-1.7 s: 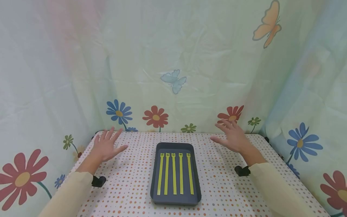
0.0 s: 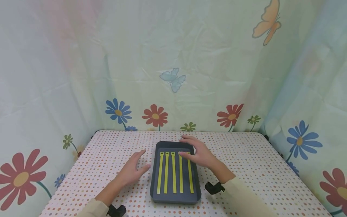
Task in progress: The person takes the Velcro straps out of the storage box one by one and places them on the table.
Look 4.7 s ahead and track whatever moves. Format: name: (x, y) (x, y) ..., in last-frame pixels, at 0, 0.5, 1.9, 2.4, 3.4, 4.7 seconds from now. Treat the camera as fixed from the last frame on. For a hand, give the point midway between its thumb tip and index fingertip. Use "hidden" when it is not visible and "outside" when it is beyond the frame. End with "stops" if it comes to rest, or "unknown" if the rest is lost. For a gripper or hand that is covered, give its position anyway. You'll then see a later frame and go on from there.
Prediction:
left hand: (155, 157) (159, 161) (162, 165) stops
right hand: (187, 147) (178, 152) (169, 163) (168, 168) (168, 169) (167, 171)

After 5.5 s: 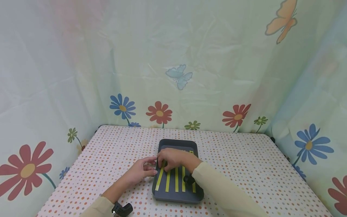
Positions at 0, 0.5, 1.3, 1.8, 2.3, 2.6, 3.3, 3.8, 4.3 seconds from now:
yellow Velcro strap: (162, 171) (162, 171) (161, 171) (162, 170) (162, 169) (164, 165) (177, 159) (184, 155) (190, 155)
right hand: (169, 169) (170, 170) (170, 170) (170, 169) (171, 168) (173, 165) (185, 158) (191, 156) (196, 154)

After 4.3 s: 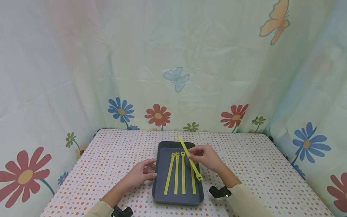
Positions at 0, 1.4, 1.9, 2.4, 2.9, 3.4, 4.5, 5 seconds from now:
yellow Velcro strap: (189, 157) (203, 160) (208, 165) (208, 168) (208, 170) stops
right hand: (196, 155) (212, 154) (218, 159) (217, 162) (217, 164) (216, 165) (216, 168) (217, 168)

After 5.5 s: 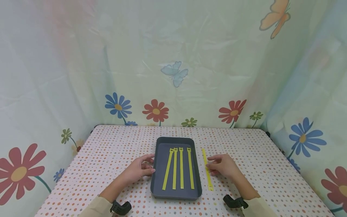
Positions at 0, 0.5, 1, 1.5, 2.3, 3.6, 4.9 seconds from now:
right hand: (215, 162) (209, 157) (199, 152) (188, 152) (177, 155) (175, 166) (173, 165)

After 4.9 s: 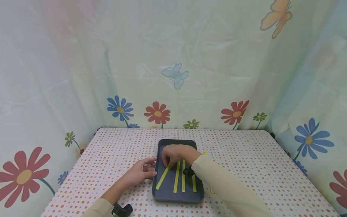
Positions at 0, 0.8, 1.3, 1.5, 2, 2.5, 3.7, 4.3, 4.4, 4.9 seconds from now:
yellow Velcro strap: (168, 168) (167, 167) (171, 165) (173, 165) (179, 166) (183, 165) (188, 163) (193, 161) (194, 161) (200, 162)
right hand: (175, 168) (175, 167) (179, 166) (181, 165) (187, 165) (191, 165) (195, 161) (199, 160) (201, 159) (207, 158)

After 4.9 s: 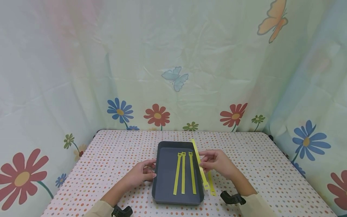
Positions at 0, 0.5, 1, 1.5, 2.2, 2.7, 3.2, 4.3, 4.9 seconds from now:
yellow Velcro strap: (200, 164) (203, 165) (208, 166) (211, 168) (216, 170) (217, 171) stops
right hand: (206, 159) (210, 160) (214, 161) (218, 163) (222, 165) (223, 167) (224, 169) (224, 170) (218, 162)

